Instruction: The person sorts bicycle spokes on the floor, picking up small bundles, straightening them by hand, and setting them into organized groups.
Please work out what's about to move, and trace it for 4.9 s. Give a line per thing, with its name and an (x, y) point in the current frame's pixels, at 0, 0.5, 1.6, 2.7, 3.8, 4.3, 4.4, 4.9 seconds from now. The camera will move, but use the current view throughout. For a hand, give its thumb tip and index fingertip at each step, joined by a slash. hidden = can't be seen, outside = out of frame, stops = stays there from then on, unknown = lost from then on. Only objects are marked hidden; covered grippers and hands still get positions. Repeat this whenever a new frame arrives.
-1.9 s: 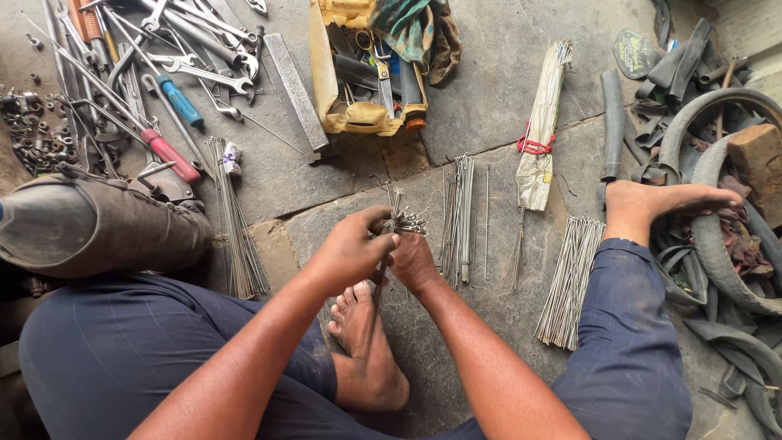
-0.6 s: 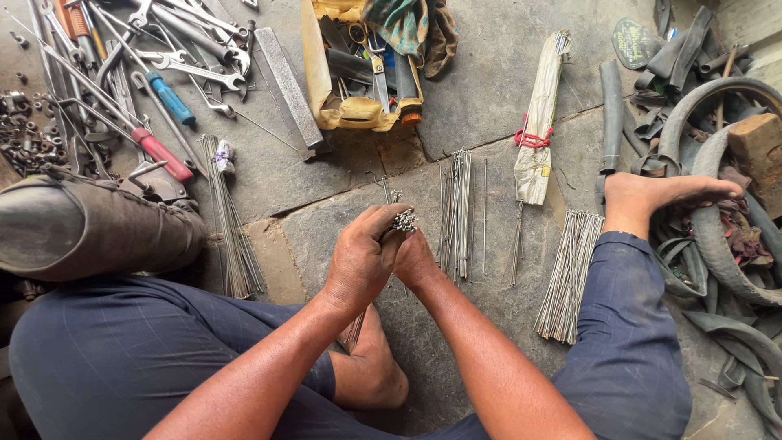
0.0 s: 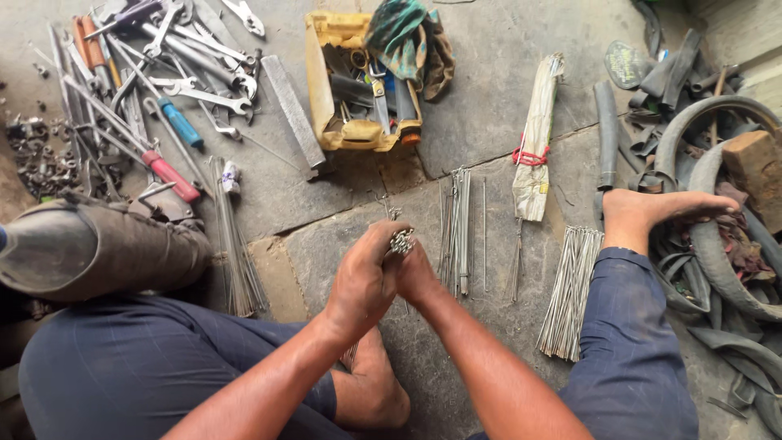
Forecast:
bundle of bicycle spokes: (398, 247) (394, 247) (400, 311) (404, 292) (377, 244) (383, 246) stops
thin bundle of bicycle spokes: hidden hidden (319, 302) (363, 319) (368, 288) (355, 257) (373, 280) (387, 228)
left hand: (394, 254)/(400, 227) (403, 250)/(402, 230) (392, 229)/(399, 234) (382, 233)/(403, 215) (355, 222)/(356, 191) (356, 198)/(361, 175) (350, 191)/(350, 169) (388, 219)/(398, 209)
right hand: (377, 258)/(380, 256) (377, 259)/(374, 249) (395, 325)/(398, 348) (399, 314)/(408, 333) (379, 271)/(388, 260) (395, 256)/(384, 258) (398, 253)/(387, 256) (405, 265)/(400, 262)

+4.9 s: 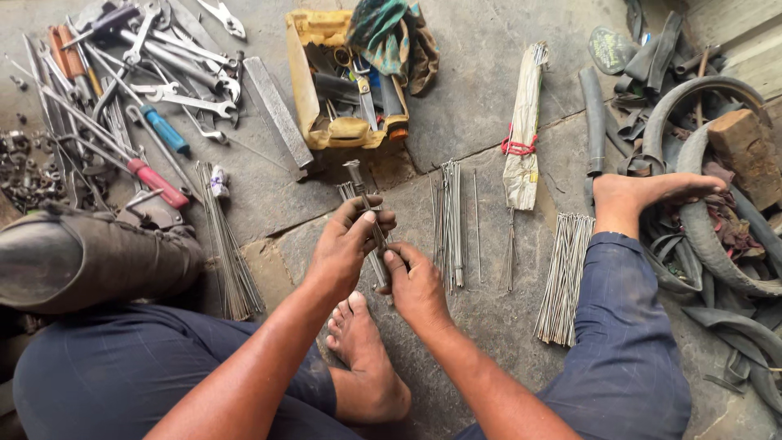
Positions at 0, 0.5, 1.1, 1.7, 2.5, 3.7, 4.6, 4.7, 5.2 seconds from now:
bundle of bicycle spokes: (365, 237) (365, 237) (361, 232) (349, 246) (344, 237) (414, 301) (319, 248) (320, 249) (309, 241)
thin bundle of bicycle spokes: (369, 222) (341, 243) (336, 257) hidden hidden hidden hidden hidden hidden
left hand: (369, 213)/(379, 202) (346, 234)/(348, 225) (340, 248)/(343, 249) (342, 236)/(353, 236) (337, 228)/(350, 225) (415, 313)/(405, 311) (348, 292)/(348, 286) (344, 285)/(345, 277) (316, 234)/(315, 242)
right hand: (389, 258)/(386, 256) (351, 302)/(348, 289) (375, 284)/(386, 271) (368, 290)/(361, 277) (367, 290)/(362, 273) (416, 287)/(408, 273) (353, 307)/(353, 294) (347, 306)/(346, 298) (330, 302)/(337, 292)

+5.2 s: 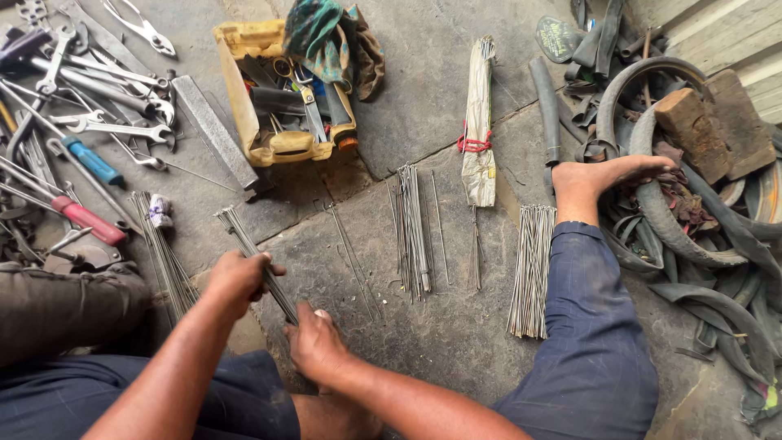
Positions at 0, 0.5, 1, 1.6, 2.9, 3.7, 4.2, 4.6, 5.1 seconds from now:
bundle of bicycle spokes: (259, 264) (246, 269) (254, 270) (254, 272) (257, 275) (253, 276) (249, 274) (282, 239) (334, 285)
tied bundle of bicycle spokes: (414, 229) (414, 229) (413, 227) (433, 214) (455, 213) (347, 222) (353, 252) (335, 269) (352, 285)
left hand: (269, 255)/(270, 263) (251, 255)/(247, 268) (257, 255)/(240, 255) (260, 257)/(243, 255) (264, 258)/(246, 260) (229, 262)/(229, 273) (247, 259)/(236, 256) (284, 252)/(282, 240) (329, 293)/(329, 273)
right hand: (290, 325)/(297, 312) (418, 263)/(428, 251) (421, 267)/(430, 257) (441, 239)/(443, 235) (462, 225)/(448, 227) (367, 260)/(356, 257) (335, 256)/(337, 244) (319, 260)/(318, 255) (335, 289)/(333, 271)

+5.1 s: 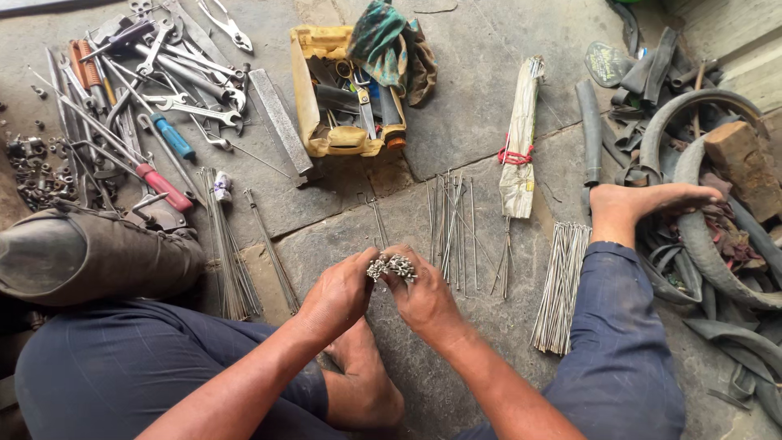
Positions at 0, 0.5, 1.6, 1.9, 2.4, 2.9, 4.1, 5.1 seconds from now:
bundle of bicycle spokes: (376, 270) (383, 281) (385, 273) (383, 269) (377, 302) (378, 300) (372, 284) (351, 243)
tied bundle of bicycle spokes: (400, 268) (401, 282) (401, 274) (396, 265) (388, 303) (388, 298) (407, 281) (466, 247)
left hand: (372, 277)/(374, 257) (369, 281)/(374, 270) (371, 273)/(370, 266) (379, 292)/(373, 280) (385, 309)/(385, 312) (384, 302)/(383, 310) (375, 293)/(374, 292) (346, 259)/(342, 250)
right hand: (381, 271)/(381, 254) (382, 283)/(382, 266) (387, 283)/(375, 268) (388, 289)/(381, 282) (385, 301)/(383, 305) (382, 295)/(386, 300) (400, 286)/(394, 280) (432, 264)/(442, 258)

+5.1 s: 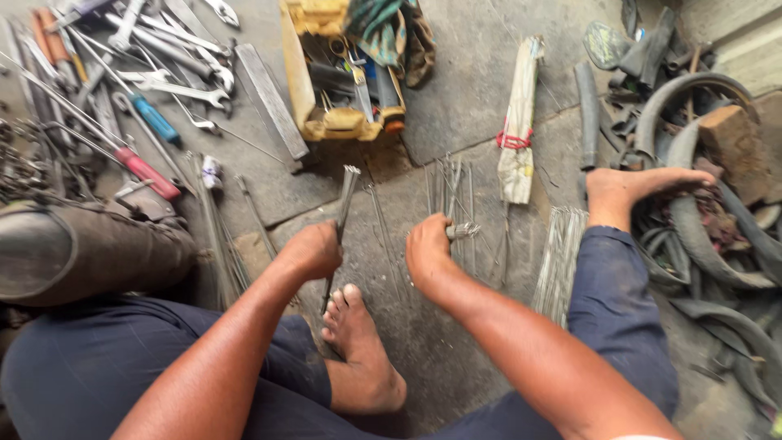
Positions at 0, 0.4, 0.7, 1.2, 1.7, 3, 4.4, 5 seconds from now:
bundle of bicycle spokes: (340, 232) (354, 249) (369, 263) (366, 257) (368, 256) (366, 230) (368, 283) (371, 283)
tied bundle of bicycle spokes: (455, 232) (437, 237) (403, 256) (385, 255) (381, 255) (381, 228) (380, 281) (384, 281)
left hand: (336, 248)/(331, 239) (361, 260)/(359, 260) (377, 269)/(372, 266) (376, 261)/(373, 247) (374, 266)/(370, 252) (354, 241)/(362, 225) (371, 284)/(371, 280) (376, 281)/(379, 277)
right hand: (422, 250)/(431, 243) (431, 225)/(426, 234) (399, 240)/(392, 244) (380, 242)/(374, 244) (374, 248)/(368, 244) (374, 244)/(365, 241) (377, 271)/(373, 277) (378, 268)/(376, 277)

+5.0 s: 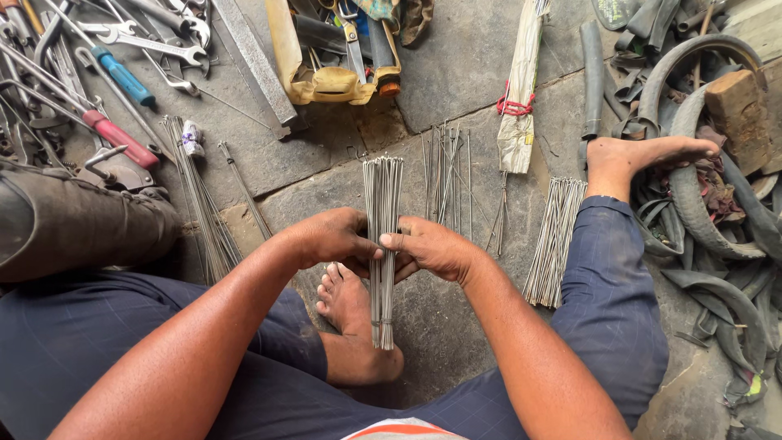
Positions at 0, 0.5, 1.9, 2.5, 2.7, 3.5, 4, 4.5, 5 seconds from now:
bundle of bicycle spokes: (375, 252) (376, 250) (380, 249) (379, 249) (371, 247) (251, 209) (253, 212) (251, 207) (248, 206)
tied bundle of bicycle spokes: (389, 251) (388, 249) (394, 249) (395, 249) (402, 245) (433, 227) (363, 215) (332, 184) (326, 185)
left hand: (381, 250)/(383, 246) (382, 250)/(382, 245) (386, 254)/(385, 245) (385, 255)/(387, 245) (380, 251)/(384, 246) (258, 213)/(251, 212) (261, 215)/(255, 213) (260, 196)/(240, 196) (259, 193)/(219, 191)
right hand: (382, 237)/(380, 246) (382, 237)/(379, 243) (389, 242)/(389, 242) (391, 242)/(386, 243) (398, 238)/(385, 225) (427, 224)/(422, 216) (354, 212)/(366, 204) (327, 188)/(340, 166) (353, 210)/(360, 182)

